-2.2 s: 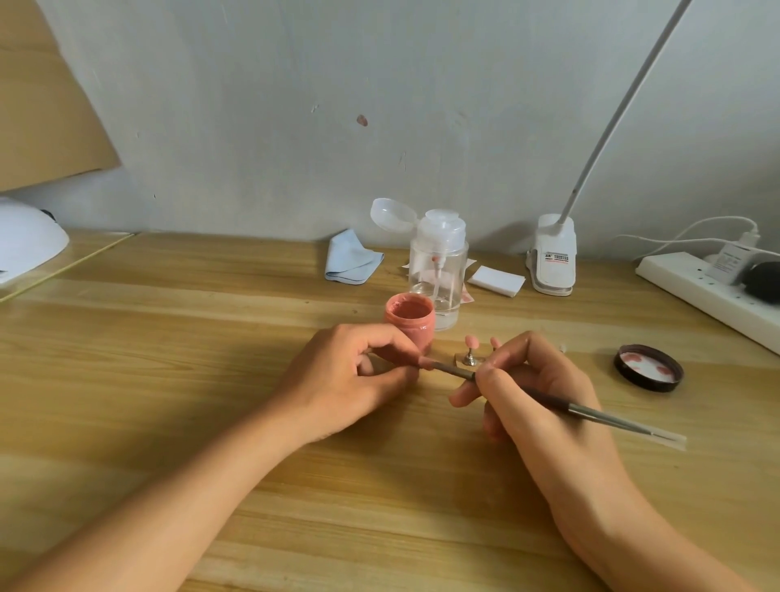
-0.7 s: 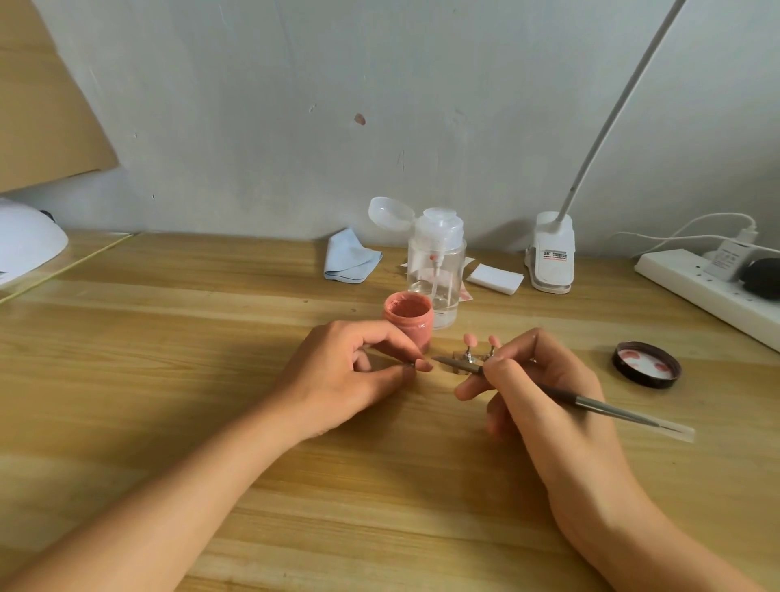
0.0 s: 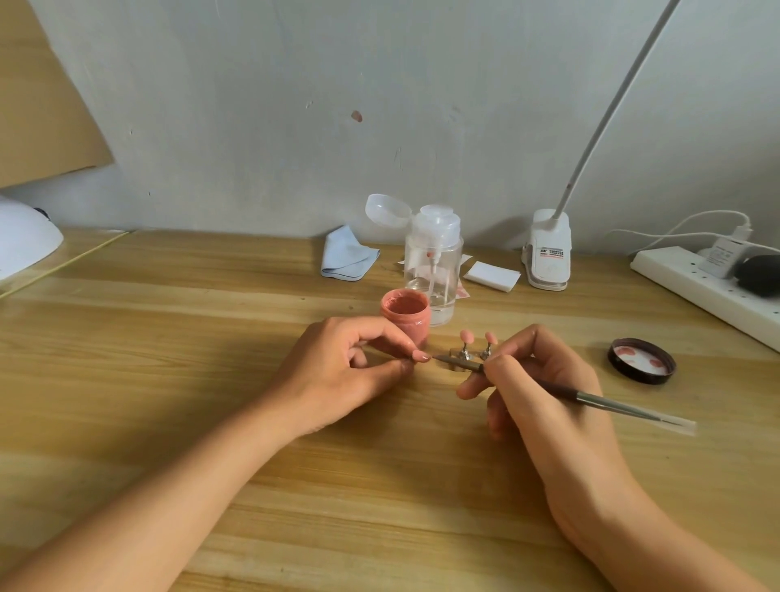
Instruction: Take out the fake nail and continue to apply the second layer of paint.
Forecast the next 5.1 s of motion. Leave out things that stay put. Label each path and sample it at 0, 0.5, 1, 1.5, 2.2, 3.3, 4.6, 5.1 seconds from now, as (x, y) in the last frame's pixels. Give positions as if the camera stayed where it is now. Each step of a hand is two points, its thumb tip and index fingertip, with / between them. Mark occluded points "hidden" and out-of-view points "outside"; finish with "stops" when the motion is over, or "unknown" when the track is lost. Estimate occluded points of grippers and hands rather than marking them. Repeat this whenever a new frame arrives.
nail art brush: (562, 392) (561, 393) (558, 391) (557, 393) (582, 386) (569, 391) (571, 372) (550, 385)
fake nail on metal peg: (419, 356) (422, 353) (422, 353) (421, 353) (426, 357) (428, 359) (442, 330) (469, 351)
left hand: (409, 366)/(419, 357) (409, 365)/(420, 354) (411, 366)/(423, 353) (412, 362)/(424, 350) (411, 361)/(420, 350) (412, 362)/(422, 351) (426, 337)/(444, 333) (458, 361)/(473, 352)
right hand: (481, 363)/(489, 375) (480, 364)/(488, 374) (483, 364)/(490, 374) (478, 360)/(487, 374) (501, 343)/(515, 367) (487, 357)/(495, 374) (508, 337)/(520, 317) (465, 373)/(513, 333)

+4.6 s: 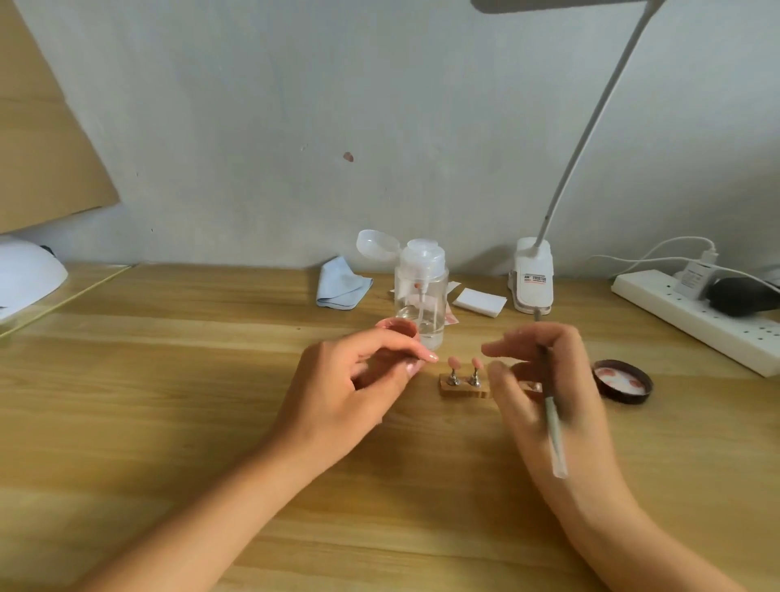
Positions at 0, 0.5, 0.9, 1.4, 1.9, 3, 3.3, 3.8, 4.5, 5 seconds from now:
nail art brush: (548, 394) (527, 408) (532, 408) (560, 372) (536, 388) (536, 380) (543, 385) (499, 422) (442, 294) (521, 328)
fake nail on metal peg: (428, 358) (452, 378) (460, 376) (513, 357) (498, 374) (479, 356) stops
fake nail on metal peg: hidden hidden hidden (543, 376) (543, 376) (527, 373) (512, 372) (447, 395) (418, 392) (400, 390)
wooden nail holder base: (487, 387) (487, 387) (487, 387) (498, 384) (490, 390) (491, 382) (485, 378) (454, 376) stops
left hand: (414, 364)/(430, 360) (444, 386)/(457, 378) (455, 387)/(432, 369) (459, 388)/(448, 353) (440, 391)/(439, 365) (442, 380)/(430, 375) (443, 386)/(424, 371) (448, 403)/(468, 384) (428, 403)/(441, 398) (415, 399)/(421, 392)
right hand: (490, 362)/(500, 344) (450, 398)/(492, 360) (445, 396)/(495, 362) (505, 370)/(540, 342) (498, 385)/(516, 357) (516, 381)/(524, 353) (497, 376)/(527, 351) (450, 414)/(476, 384) (412, 302)/(422, 318) (476, 307)/(460, 312)

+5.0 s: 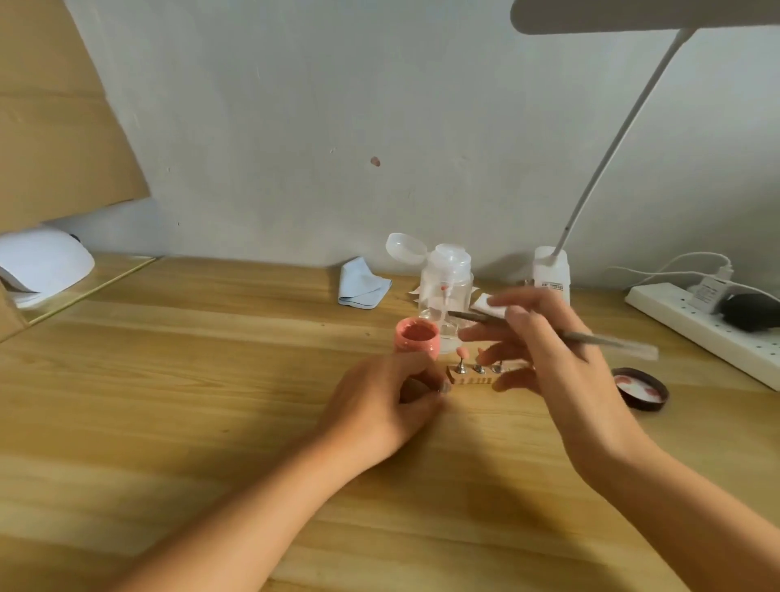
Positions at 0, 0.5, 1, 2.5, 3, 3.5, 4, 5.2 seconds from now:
nail art brush: (551, 333) (562, 417) (556, 425) (550, 384) (543, 404) (549, 404) (539, 387) (571, 403)
fake nail on metal peg: (445, 386) (460, 393) (460, 394) (441, 379) stops
right hand: (507, 312)/(491, 316) (489, 389)/(495, 394) (480, 400)/(491, 401) (497, 360)/(496, 372) (483, 381)/(491, 391) (493, 382)/(495, 390) (489, 358)/(494, 358) (495, 380)/(502, 386)

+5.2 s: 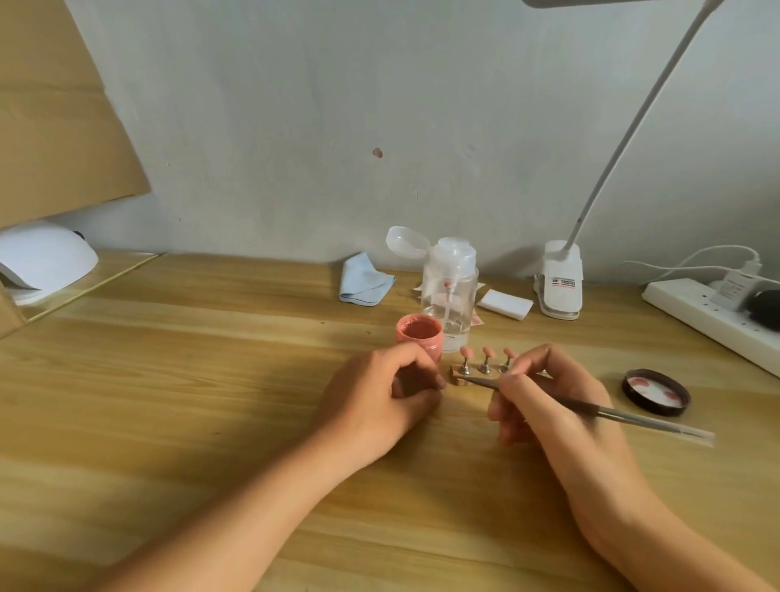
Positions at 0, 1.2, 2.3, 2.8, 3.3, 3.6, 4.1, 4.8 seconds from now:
nail art brush: (583, 408) (560, 411) (561, 422) (563, 424) (557, 425) (562, 423) (561, 423) (564, 415)
right hand: (500, 381)/(507, 389) (481, 384)/(496, 393) (480, 400)/(493, 395) (472, 396)/(494, 395) (480, 401)/(490, 394) (483, 402)/(496, 395) (481, 400)/(492, 395) (484, 390)/(500, 395)

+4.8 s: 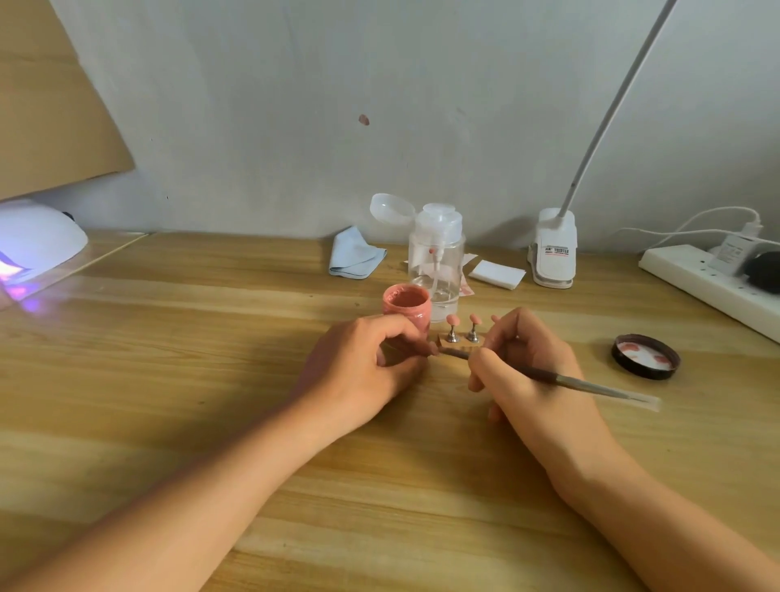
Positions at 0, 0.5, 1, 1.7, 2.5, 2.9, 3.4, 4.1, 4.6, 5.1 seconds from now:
right hand: (466, 354)/(483, 359) (467, 353)/(483, 360) (468, 352)/(483, 359) (467, 343)/(489, 358) (473, 340)/(492, 357) (475, 335)/(489, 351) (469, 350)/(489, 353) (469, 359)/(487, 355) (465, 348)/(491, 352) (463, 349)/(485, 349)

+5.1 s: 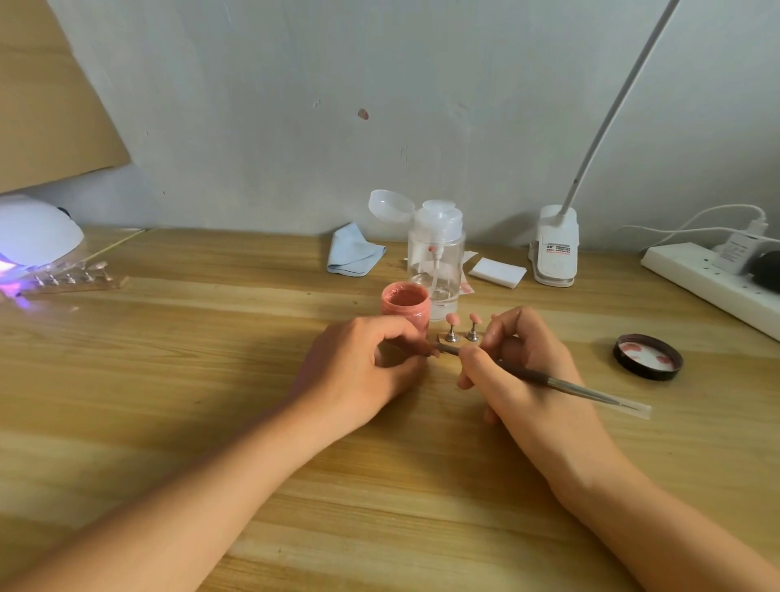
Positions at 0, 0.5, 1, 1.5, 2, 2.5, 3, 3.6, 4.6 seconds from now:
nail art brush: (541, 380) (547, 381) (545, 373) (556, 368) (550, 375) (548, 376) (550, 378) (549, 379) (581, 373)
fake nail on metal peg: (434, 350) (437, 352) (435, 352) (426, 342) (424, 341) (426, 341) (426, 339) (425, 339) (429, 333)
left hand: (427, 362)/(433, 364) (431, 366)/(434, 365) (429, 364)/(434, 363) (429, 354)/(431, 349) (431, 354)/(432, 345) (430, 354)/(431, 348) (425, 353)/(428, 345) (424, 352)/(425, 347) (436, 343)/(434, 341)
right hand: (462, 349)/(485, 349) (465, 352)/(484, 349) (470, 344)/(486, 348) (478, 328)/(492, 347) (473, 337)/(493, 353) (470, 337)/(490, 353) (466, 348)/(486, 357) (468, 349)/(487, 358) (519, 303)/(521, 311)

